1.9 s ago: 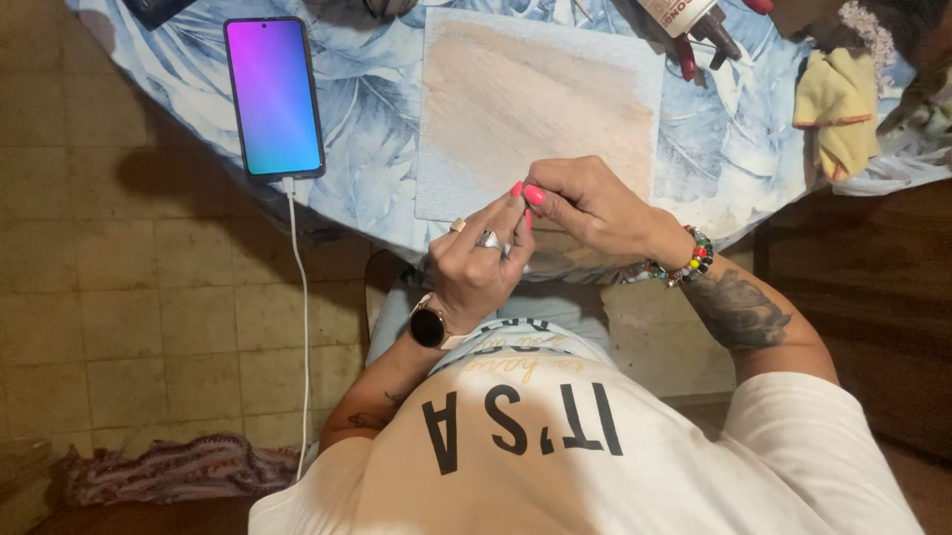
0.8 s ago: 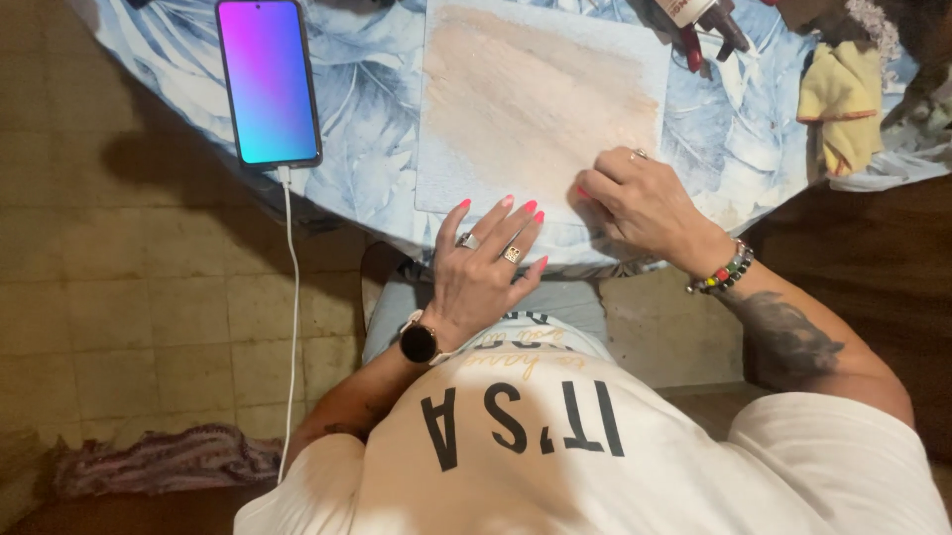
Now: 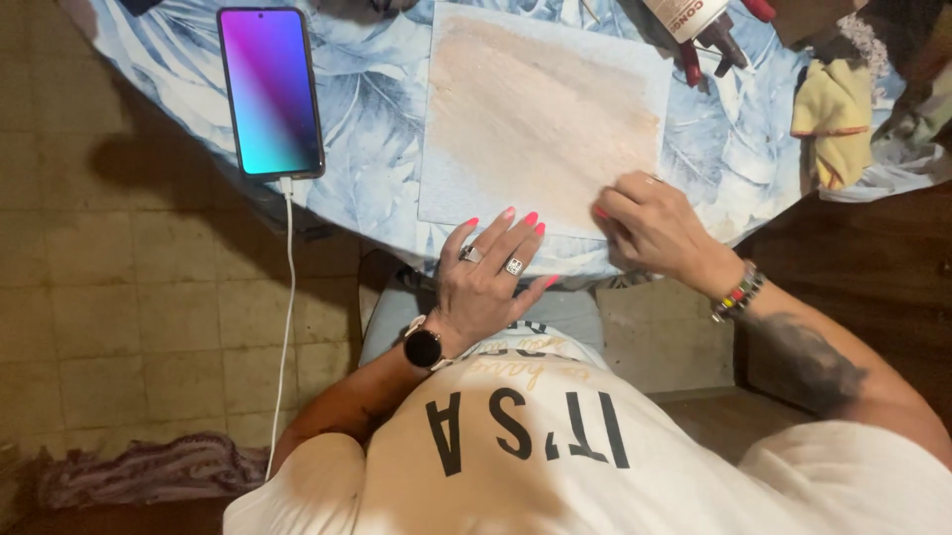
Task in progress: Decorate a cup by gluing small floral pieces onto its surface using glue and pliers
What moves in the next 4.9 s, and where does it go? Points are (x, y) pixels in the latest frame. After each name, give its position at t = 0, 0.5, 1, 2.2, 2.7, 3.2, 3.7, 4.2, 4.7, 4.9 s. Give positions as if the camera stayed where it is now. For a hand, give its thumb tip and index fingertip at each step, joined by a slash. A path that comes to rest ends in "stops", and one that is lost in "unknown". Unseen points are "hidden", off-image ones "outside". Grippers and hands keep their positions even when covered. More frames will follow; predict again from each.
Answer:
small black mosaic tile piece: hidden hidden (565, 231) (556, 243) (556, 235) (542, 216) (532, 202) hidden hidden hidden
left hand: (554, 274)/(545, 231) (555, 273)/(544, 233) (560, 244)/(565, 220) (544, 233)/(551, 248) (541, 230)/(544, 247) (524, 242)/(516, 238) (520, 270)/(526, 241) (527, 276)/(529, 237) (542, 286)/(524, 238) (541, 285)/(527, 236)
right hand: (597, 216)/(606, 213) (591, 206)/(600, 205) (567, 219)/(558, 236) (571, 225)/(563, 248) (565, 227)/(553, 244) (536, 211)/(549, 207) (544, 198)/(559, 193) (528, 207)/(540, 203) (491, 175)/(506, 189) (550, 222)/(561, 223)

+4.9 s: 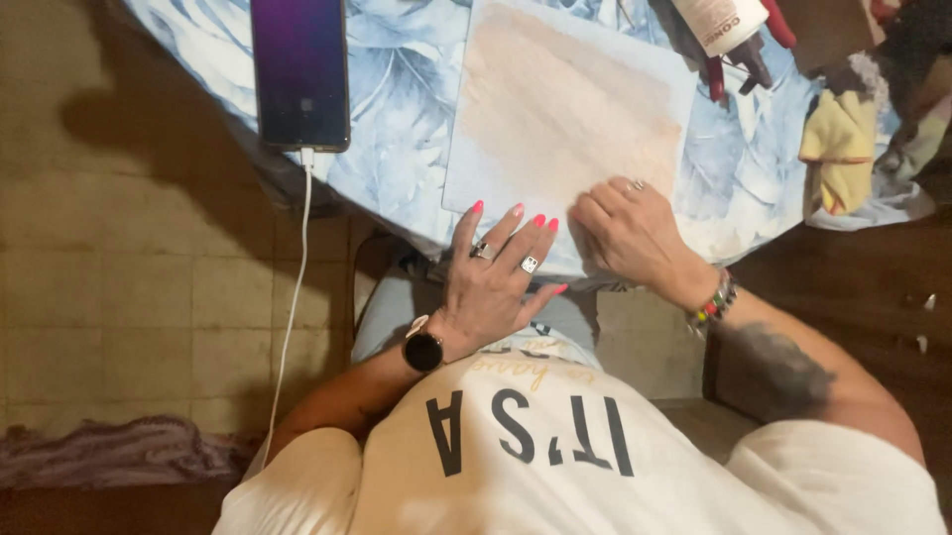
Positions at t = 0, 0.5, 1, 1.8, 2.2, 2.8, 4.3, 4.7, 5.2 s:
small black mosaic tile piece: hidden hidden (586, 222) (582, 227) (567, 226) hidden (626, 189) (651, 169) (653, 175)
left hand: (563, 280)/(555, 229) (564, 280)/(557, 225) (579, 247)/(586, 214) (580, 234)/(593, 211) (573, 253)/(577, 224) (563, 288)/(554, 221) (626, 193)/(640, 171) (662, 162)/(659, 167) (654, 183)/(652, 163)
right hand: (575, 219)/(584, 221) (614, 230)/(622, 234) (593, 212)/(573, 242) (589, 215)/(565, 232) (579, 221)/(580, 227) (462, 102)/(486, 112) (638, 181)/(597, 190) (654, 169)/(614, 184) (663, 183)/(616, 194)

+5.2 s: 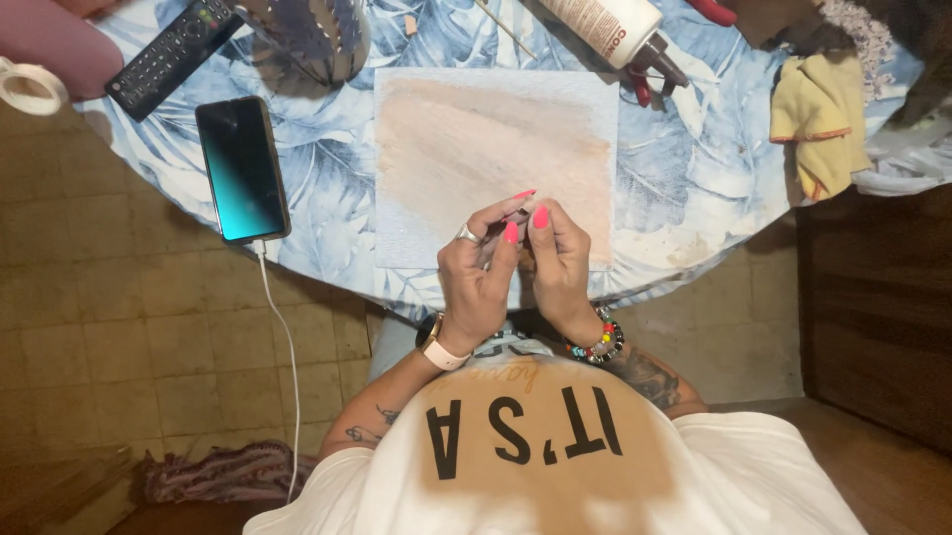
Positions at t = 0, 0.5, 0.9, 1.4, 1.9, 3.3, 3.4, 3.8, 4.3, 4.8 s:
small black mosaic tile piece: (525, 214) (523, 215) (510, 218) (460, 239) (451, 234) hidden hidden hidden hidden hidden
white cup with purple mosaic flowers: (312, 30) (312, 30) (312, 30) (312, 30) (312, 30) (312, 30) (312, 30) outside outside (361, 101)
left hand: (511, 228)/(519, 205) (512, 231)/(518, 203) (505, 235)/(508, 205) (451, 252)/(461, 226) (439, 247)/(453, 222) (106, 36)/outside (144, 33)/outside (283, 51)/outside outside (290, 125)/(333, 86)
right hand: (542, 219)/(508, 233) (540, 228)/(503, 235) (529, 238)/(496, 243) (480, 259)/(460, 264) (473, 251)/(453, 259) unknown

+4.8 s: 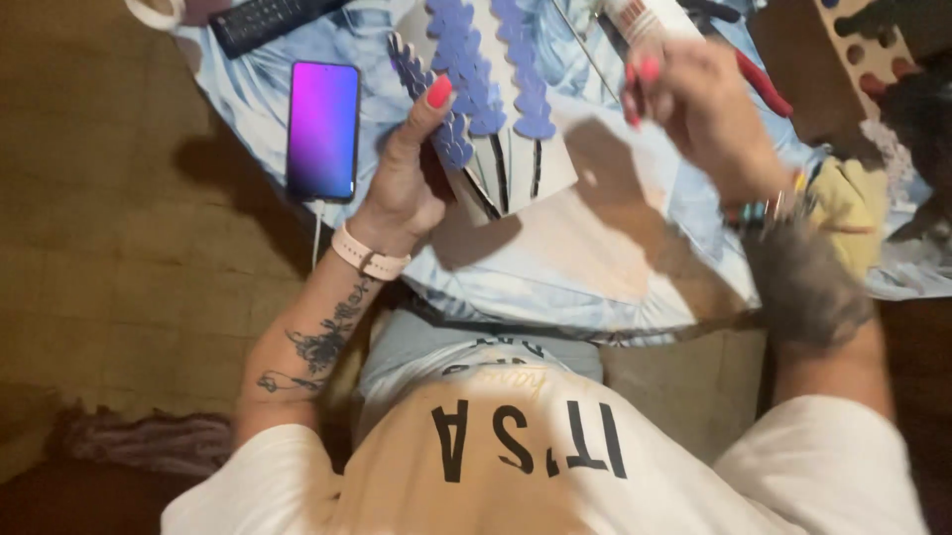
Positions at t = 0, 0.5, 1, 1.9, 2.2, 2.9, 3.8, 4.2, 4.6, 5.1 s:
small black mosaic tile piece: hidden (697, 196) (645, 146) (609, 130) (613, 131) (614, 130) (615, 126) (614, 126) (614, 128) (607, 140)
white cup with purple mosaic flowers: (483, 97) (624, 98) (580, 27) (562, 36) (560, 39) (564, 45) stops
left hand: (441, 99)/(465, 76) (608, 74)/(602, 87) (572, 3)/(567, 12) (546, 18)/(550, 18) (542, 32)/(546, 21) (541, 43)/(544, 18) (538, 44)/(542, 22) (539, 47)/(542, 23) (545, 44)/(545, 20) (552, 37)/(558, 22)
right hand: (635, 79)/(634, 105) (710, 200)/(714, 183) (657, 146)/(669, 132) (614, 144)/(620, 133) (612, 144)/(643, 142) (615, 133)/(637, 143) (613, 133)/(643, 138) (608, 139)/(646, 138) (612, 141)/(642, 135) (604, 148)/(635, 144)

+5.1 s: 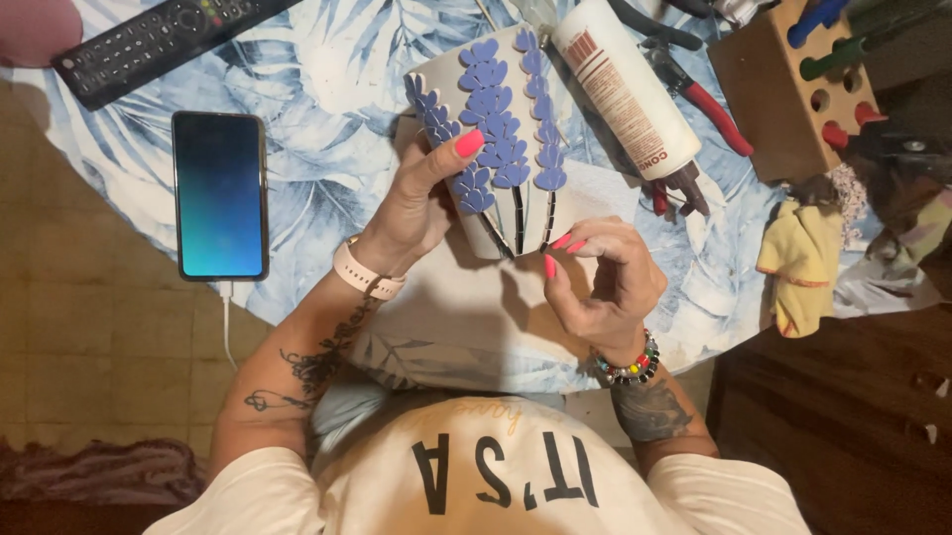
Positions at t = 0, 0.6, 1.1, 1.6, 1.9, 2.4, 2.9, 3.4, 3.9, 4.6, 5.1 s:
small black mosaic tile piece: (544, 248) (543, 249) (544, 249) (542, 250) (541, 249) (541, 250) (540, 249) (526, 256) (525, 280) stops
white cup with purple mosaic flowers: (489, 141) (490, 141) (492, 141) (492, 141) (491, 142) (491, 141) (491, 142) (488, 146) (501, 172) stops
left hand: (475, 133)/(487, 96) (477, 128)/(488, 104) (482, 128)/(489, 105) (484, 127)/(486, 107) (485, 127)/(490, 105) (483, 130)/(489, 111) (479, 132)/(488, 107) (476, 129)/(489, 112) (480, 171)/(503, 140) (481, 165)/(504, 138) (484, 163)/(505, 134)
right hand: (541, 258)/(576, 254) (540, 257)/(573, 253) (543, 255)/(560, 248) (544, 251)/(550, 248) (544, 251)/(552, 247) (542, 255)/(564, 242) (537, 263)/(575, 251) (563, 275)/(596, 260) (569, 280)/(585, 268) (548, 270)/(568, 280) (544, 266)/(565, 275)

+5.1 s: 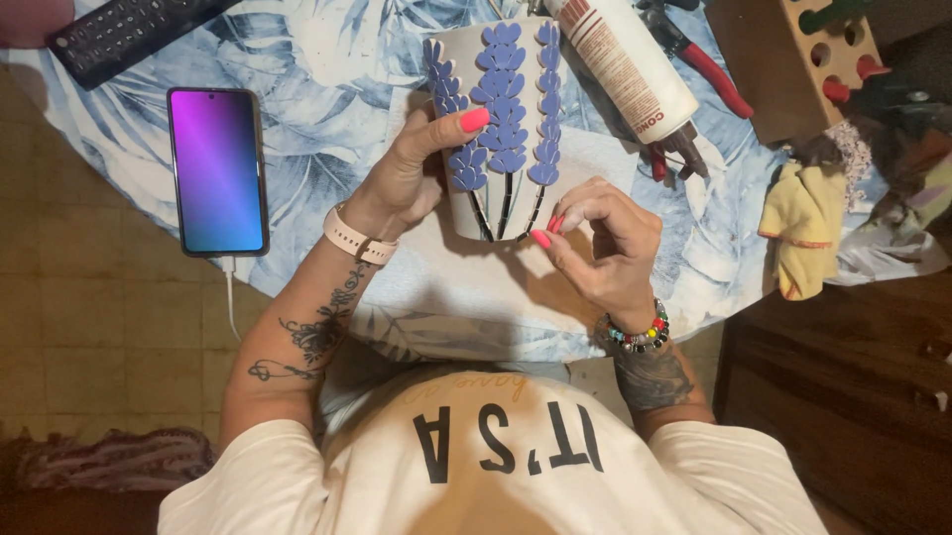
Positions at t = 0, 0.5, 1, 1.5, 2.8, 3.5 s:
right hand: (541, 224)/(562, 232) (536, 224)/(559, 232) (539, 233)/(560, 233) (525, 232)/(558, 232) (526, 240)/(556, 230) (510, 243)/(522, 235)

